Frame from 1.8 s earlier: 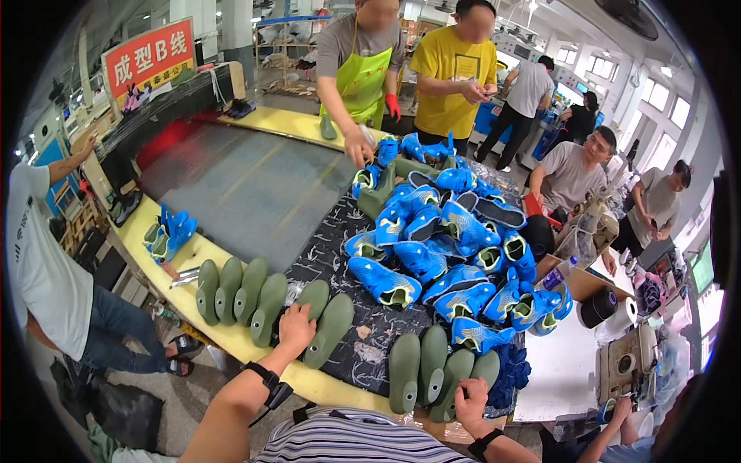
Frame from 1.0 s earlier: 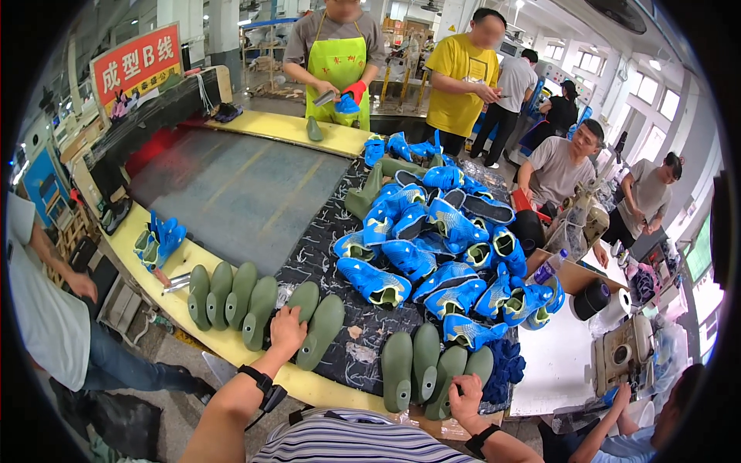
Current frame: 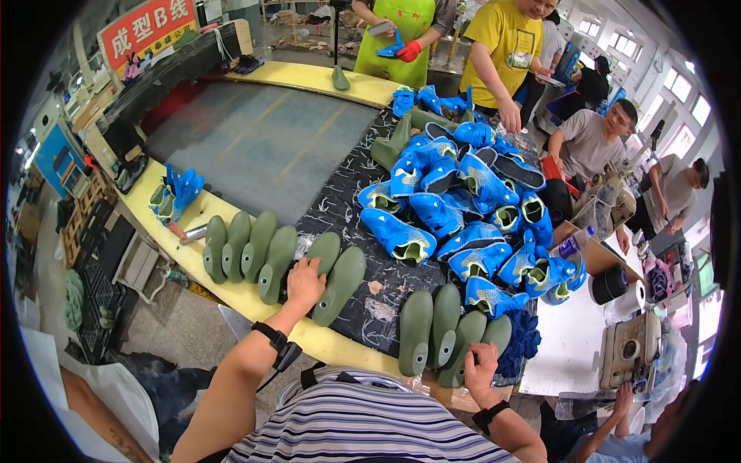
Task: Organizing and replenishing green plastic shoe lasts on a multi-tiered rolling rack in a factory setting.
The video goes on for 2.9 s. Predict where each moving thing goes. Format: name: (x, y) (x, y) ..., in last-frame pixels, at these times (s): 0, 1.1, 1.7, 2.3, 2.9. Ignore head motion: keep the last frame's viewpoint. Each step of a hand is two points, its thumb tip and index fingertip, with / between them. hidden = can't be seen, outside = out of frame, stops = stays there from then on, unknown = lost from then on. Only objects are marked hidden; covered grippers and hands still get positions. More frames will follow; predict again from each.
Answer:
left hand: (323, 276)/(318, 260) (315, 272)/(311, 256) (319, 265)/(316, 250) (382, 290)/(394, 277) (461, 417)/(471, 410)
right hand: (471, 353)/(472, 352) (472, 353)/(471, 351) (484, 352)/(494, 344) (428, 432)/(446, 429) outside

